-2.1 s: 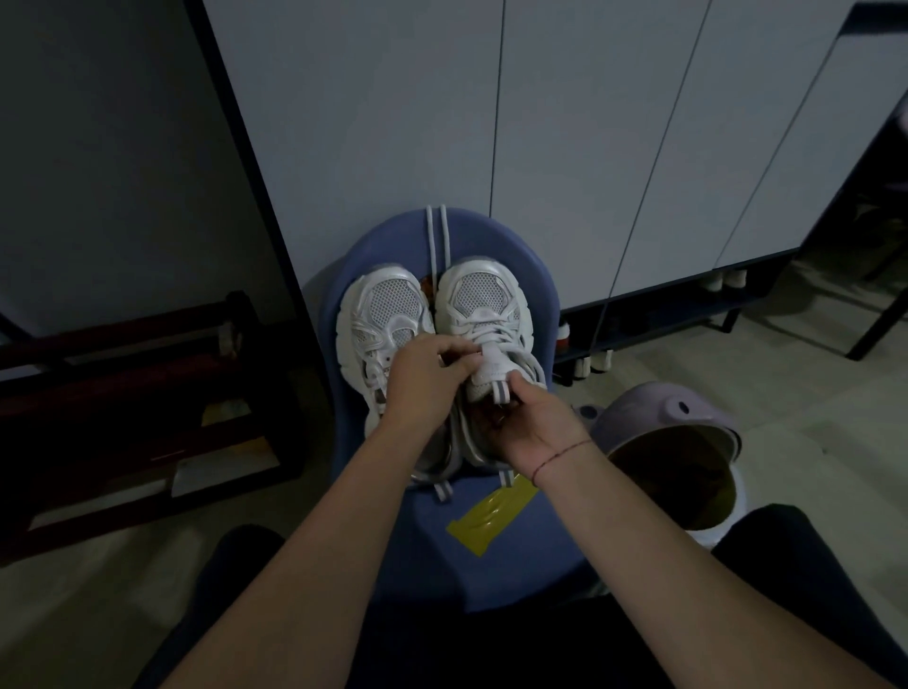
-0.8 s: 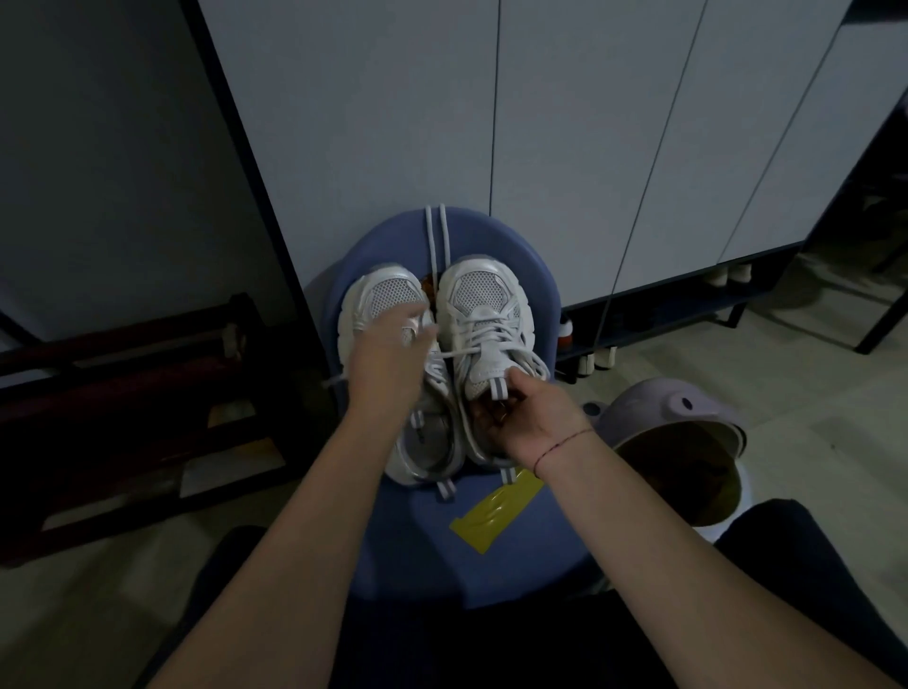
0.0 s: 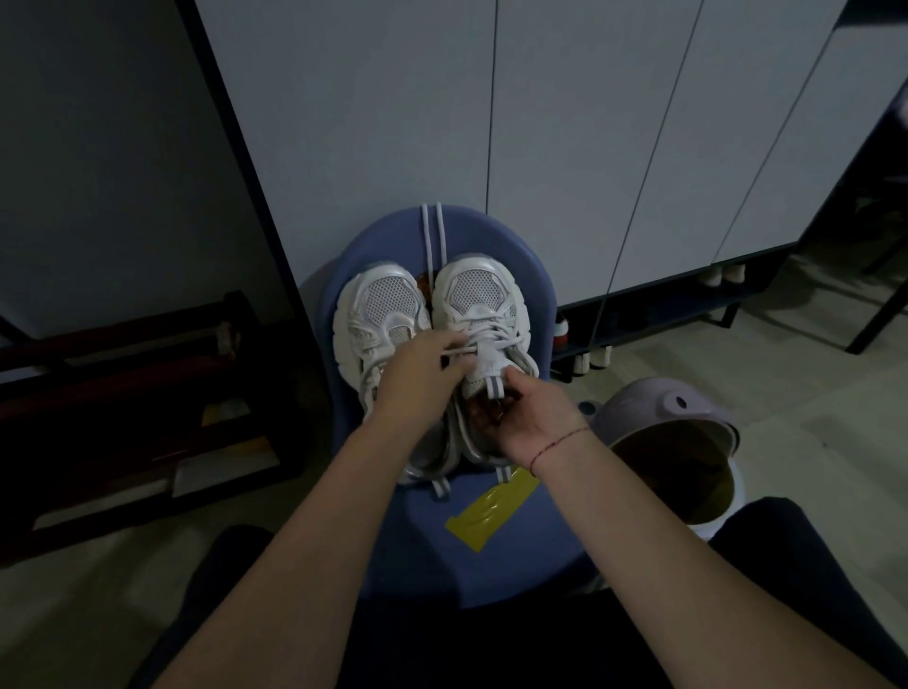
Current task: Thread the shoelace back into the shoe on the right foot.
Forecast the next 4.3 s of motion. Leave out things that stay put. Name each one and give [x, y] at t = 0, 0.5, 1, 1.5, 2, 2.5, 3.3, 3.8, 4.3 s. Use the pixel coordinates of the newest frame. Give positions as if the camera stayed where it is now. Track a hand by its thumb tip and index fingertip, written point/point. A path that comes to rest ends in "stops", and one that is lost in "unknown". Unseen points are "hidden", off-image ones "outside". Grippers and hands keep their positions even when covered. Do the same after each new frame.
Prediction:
white shoelace: [482, 337] [461, 341] [457, 341] [457, 341] [481, 342] [469, 331] [472, 332] [478, 333] [480, 339]
left hand: [471, 352]/[467, 333] [387, 321]/[388, 326] [313, 308]/[318, 305] [444, 344]/[450, 346] [412, 339]/[424, 351] [435, 351]/[449, 365] [448, 350]/[449, 346] [457, 354]/[454, 349] [457, 352]/[458, 358]
right hand: [498, 366]/[480, 363] [495, 368]/[484, 367] [506, 370]/[497, 369] [443, 358]/[430, 337] [576, 297]/[571, 290] [492, 311]/[491, 316] [461, 362]/[453, 355] [464, 366]/[461, 359] [471, 367]/[457, 363]

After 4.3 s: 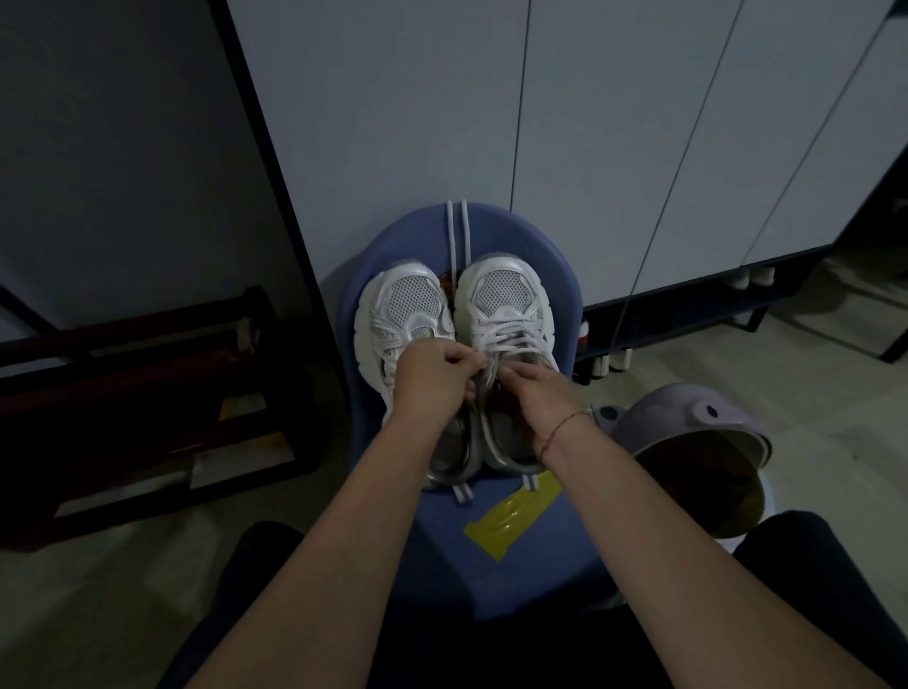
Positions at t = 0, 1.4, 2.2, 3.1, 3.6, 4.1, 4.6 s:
left hand: [480, 354]/[481, 360] [476, 364]/[472, 361] [477, 363]/[472, 361] [478, 364]/[473, 360] [483, 363]/[475, 360] [530, 370]/[536, 374] [480, 344]/[508, 362]
right hand: [494, 370]/[480, 365] [524, 498]/[537, 511] [508, 476]/[515, 494] [513, 368]/[523, 397] [528, 363]/[543, 378] [537, 355]/[553, 366] [555, 419]/[572, 424]

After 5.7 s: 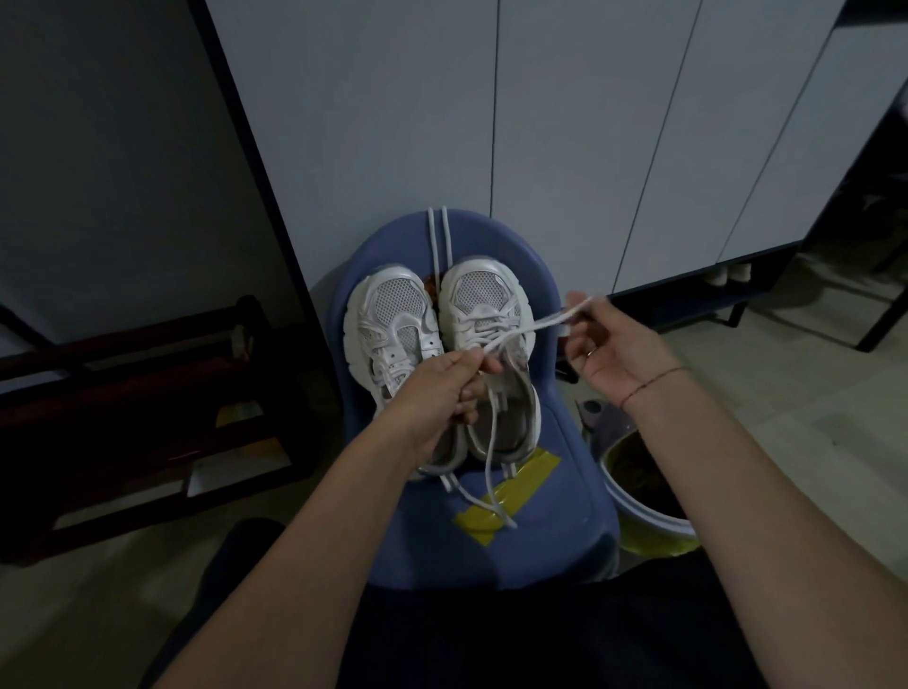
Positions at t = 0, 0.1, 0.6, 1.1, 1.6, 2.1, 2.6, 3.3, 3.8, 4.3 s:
left hand: [477, 349]/[496, 372] [483, 350]/[502, 373] [493, 356]/[516, 371] [505, 350]/[517, 364] [506, 352]/[517, 359] [494, 353]/[517, 359] [501, 369]/[519, 371] [517, 364]/[533, 370] [535, 434]/[540, 434] [529, 363]/[536, 370]
right hand: [579, 297]/[563, 300] [527, 325]/[513, 343] [537, 329]/[524, 336] [544, 315]/[529, 323] [508, 345]/[509, 356] [528, 341]/[528, 357] [516, 344]/[525, 359] [506, 360]/[526, 365] [518, 356]/[523, 352] [515, 355]/[518, 357]

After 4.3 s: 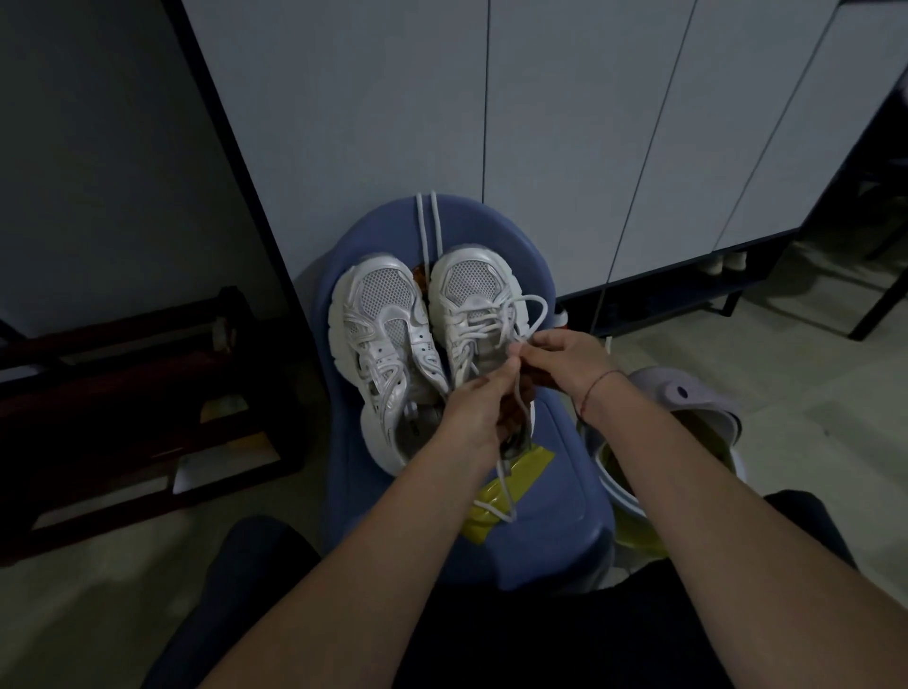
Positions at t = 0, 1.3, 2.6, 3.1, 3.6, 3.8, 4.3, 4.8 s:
white shoelace: [508, 338] [506, 353] [465, 340] [456, 278] [464, 316] stops
left hand: [522, 357]/[530, 365] [535, 430]/[537, 452] [419, 325]/[438, 326] [388, 289]/[395, 284] [452, 351]/[448, 337] [453, 357]/[449, 343] [446, 359]/[443, 345] [448, 358]/[450, 356]
right hand: [508, 348]/[511, 350] [507, 346]/[512, 345] [445, 404]/[451, 428] [491, 302]/[492, 282] [462, 370]/[468, 389] [481, 366]/[466, 367] stops

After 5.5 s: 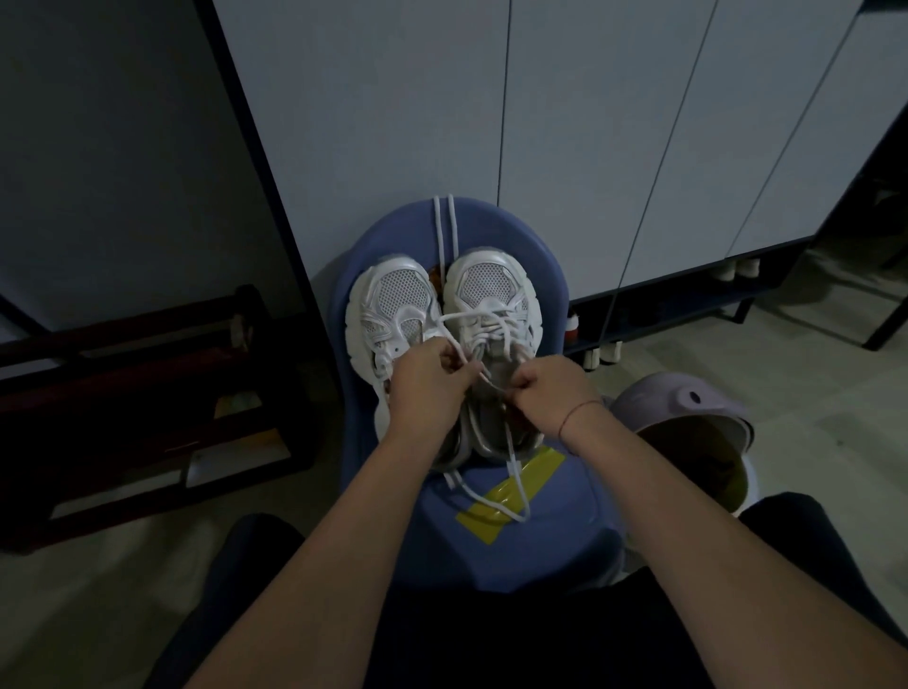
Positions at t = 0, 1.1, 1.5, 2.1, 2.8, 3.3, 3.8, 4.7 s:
white shoelace: [487, 338] [492, 349] [491, 353] [487, 368] [505, 354] [510, 348] stops
left hand: [481, 363]/[468, 367] [474, 360]/[468, 353] [474, 362]/[466, 354] [482, 390]/[476, 381] [511, 338]/[529, 355] [499, 350]/[508, 381] [504, 350]/[516, 376] [510, 373]/[520, 377]
right hand: [516, 386]/[509, 397] [506, 431]/[522, 447] [485, 401]/[512, 419] [477, 417]/[479, 426] [523, 327]/[507, 332] [509, 335]/[499, 339] [516, 339]/[507, 345] [538, 348]/[537, 361]

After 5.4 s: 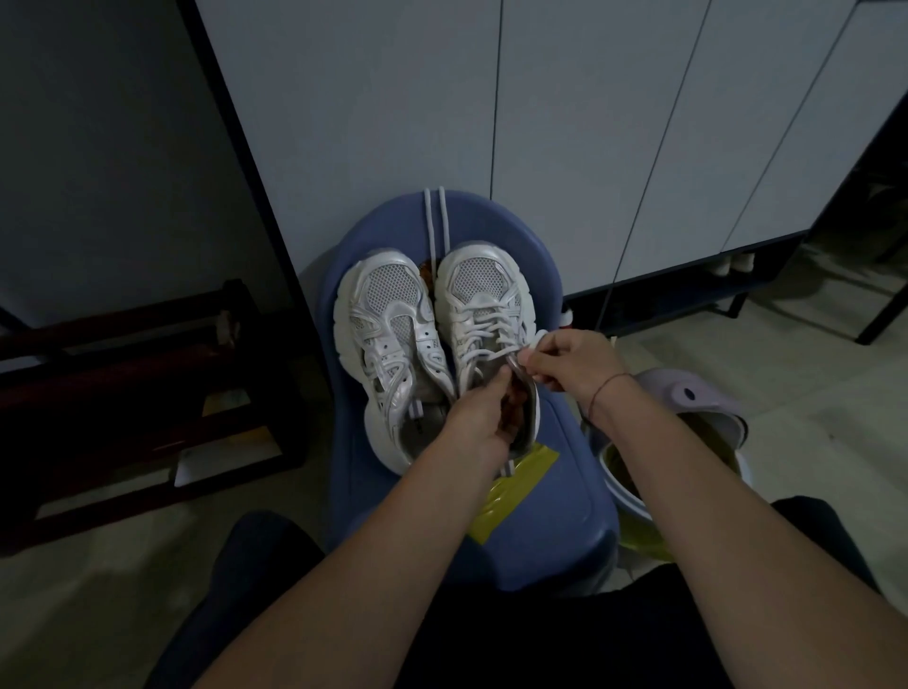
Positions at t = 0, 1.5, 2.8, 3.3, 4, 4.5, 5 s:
white shoelace: [504, 347] [508, 356] [500, 354] [500, 358] [489, 359] [487, 352] [487, 352]
left hand: [512, 362]/[525, 374] [532, 482]/[530, 488] [527, 433]/[534, 440] [516, 377]/[530, 391] [437, 338]/[429, 343] [415, 334]/[347, 300] [407, 332]/[347, 294]
right hand: [517, 355]/[533, 363] [508, 367]/[523, 366] [504, 366]/[522, 368] [500, 366]/[513, 361] [500, 360]/[515, 363] [440, 198]/[473, 183] [437, 179]/[446, 185]

